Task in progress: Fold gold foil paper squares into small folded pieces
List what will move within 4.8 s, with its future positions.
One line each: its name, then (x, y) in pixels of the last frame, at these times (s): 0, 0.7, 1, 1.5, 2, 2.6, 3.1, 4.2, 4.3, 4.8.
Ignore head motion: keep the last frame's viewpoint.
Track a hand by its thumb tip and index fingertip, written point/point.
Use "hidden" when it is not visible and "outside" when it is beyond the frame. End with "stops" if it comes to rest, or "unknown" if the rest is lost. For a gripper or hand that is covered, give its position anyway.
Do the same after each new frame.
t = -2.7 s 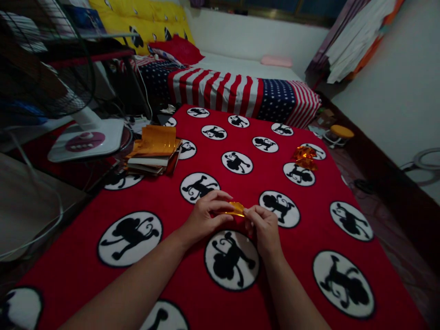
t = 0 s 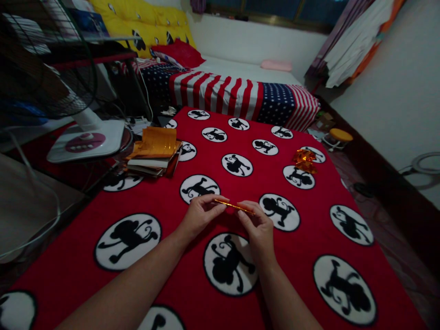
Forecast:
folded gold foil paper piece: (232, 205) (230, 221) (231, 225) (231, 228) (230, 232) (230, 233) (228, 229) (231, 210) stops
left hand: (227, 207)/(228, 202) (229, 210)/(229, 213) (230, 213)/(232, 213) (231, 217)/(233, 218) (230, 221)/(234, 224) (232, 224)/(229, 233) (229, 217)/(232, 219) (223, 209)/(228, 202) (221, 210)/(228, 201) (223, 212)/(232, 205)
right hand: (240, 211)/(238, 207) (236, 216)/(230, 227) (235, 219)/(230, 232) (234, 218)/(229, 226) (232, 221)/(230, 229) (231, 218)/(229, 229) (230, 221)/(228, 224) (241, 214)/(239, 209) (238, 214)/(236, 208) (235, 214)/(234, 208)

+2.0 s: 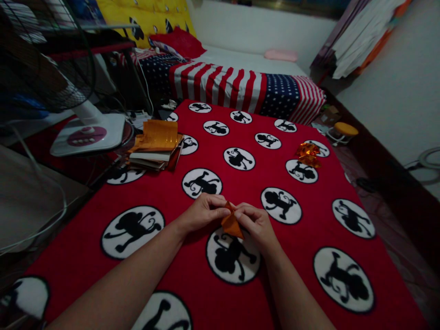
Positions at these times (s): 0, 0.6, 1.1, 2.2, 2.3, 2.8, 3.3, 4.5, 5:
folded gold foil paper piece: (232, 224) (232, 225) (230, 221) (234, 203) (232, 202) (234, 204) stops
left hand: (233, 213)/(236, 217) (234, 216)/(231, 225) (231, 209)/(234, 211) (225, 202)/(230, 195) (223, 203)/(231, 194) (226, 205)/(235, 198) (224, 205)/(234, 195) (226, 206)/(232, 193) (221, 205)/(230, 191)
right hand: (234, 213)/(232, 221) (234, 211)/(231, 221) (233, 213)/(230, 217) (243, 206)/(241, 202) (240, 207)/(238, 201) (237, 207)/(236, 201) (245, 207)/(237, 201) (242, 207)/(236, 203) (245, 206)/(241, 202)

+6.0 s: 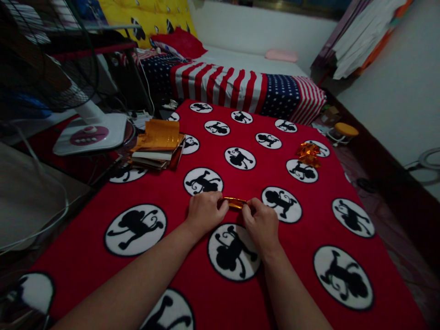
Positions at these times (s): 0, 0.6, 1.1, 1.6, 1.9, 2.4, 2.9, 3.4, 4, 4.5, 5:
folded gold foil paper piece: (235, 203) (236, 189) (238, 188) (237, 190) stops
left hand: (224, 201)/(221, 204) (227, 189)/(222, 195) (227, 185)/(224, 193) (226, 187)/(223, 192) (226, 189)/(223, 193) (228, 189)/(225, 195) (226, 188)/(223, 193) (227, 190)/(225, 196) (225, 190)/(222, 198) stops
right hand: (247, 205)/(245, 210) (247, 186)/(249, 197) (247, 188)/(252, 200) (247, 191)/(250, 200) (249, 193)/(250, 199) (252, 190)/(253, 199) (250, 192)/(251, 201) stops

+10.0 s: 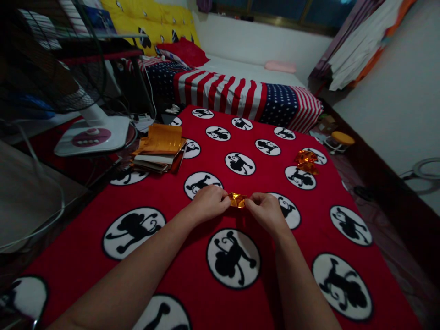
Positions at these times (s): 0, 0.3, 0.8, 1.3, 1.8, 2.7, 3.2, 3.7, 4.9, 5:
folded gold foil paper piece: (238, 200) (237, 200) (238, 201) (238, 200) (237, 201) (235, 194) (235, 189) (238, 190) (308, 172) (308, 172)
left hand: (227, 198)/(225, 206) (228, 199)/(224, 206) (227, 199)/(225, 206) (227, 198)/(224, 207) (227, 201)/(223, 210) (235, 201)/(237, 188) (235, 194)/(232, 183) (235, 197)/(236, 182) (234, 191)/(235, 183) (234, 191)/(235, 184)
right hand: (248, 201)/(252, 210) (247, 200)/(251, 211) (248, 202)/(252, 213) (247, 201)/(252, 213) (246, 201)/(251, 212) (246, 196)/(253, 210) (254, 186)/(250, 193) (249, 189)/(251, 193) (323, 180)/(329, 178) (318, 181)/(322, 179)

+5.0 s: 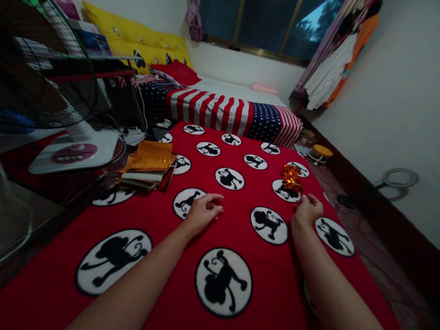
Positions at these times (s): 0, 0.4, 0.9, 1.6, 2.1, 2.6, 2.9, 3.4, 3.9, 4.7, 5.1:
folded gold foil paper piece: (292, 186) (292, 186) (292, 186) (291, 186) (261, 195) (238, 210) (234, 212) (230, 215) (228, 215) stops
left hand: (223, 208)/(224, 200) (221, 206)/(222, 201) (216, 203)/(218, 199) (218, 203)/(220, 201) (220, 206)/(224, 204) (224, 213)/(232, 207) (226, 213)/(224, 206) (221, 210)/(220, 215) (219, 212)/(215, 219) (222, 217)/(219, 223) (222, 216)/(218, 223)
right hand: (301, 194)/(305, 192) (235, 208)/(232, 207) (237, 207)/(234, 207) (302, 191)/(311, 189) (268, 201)/(268, 209) (247, 215)/(252, 224) (245, 218)/(247, 226) (239, 215)/(242, 226) (240, 216)/(239, 226) (238, 216)/(240, 226) (237, 219)/(240, 229)

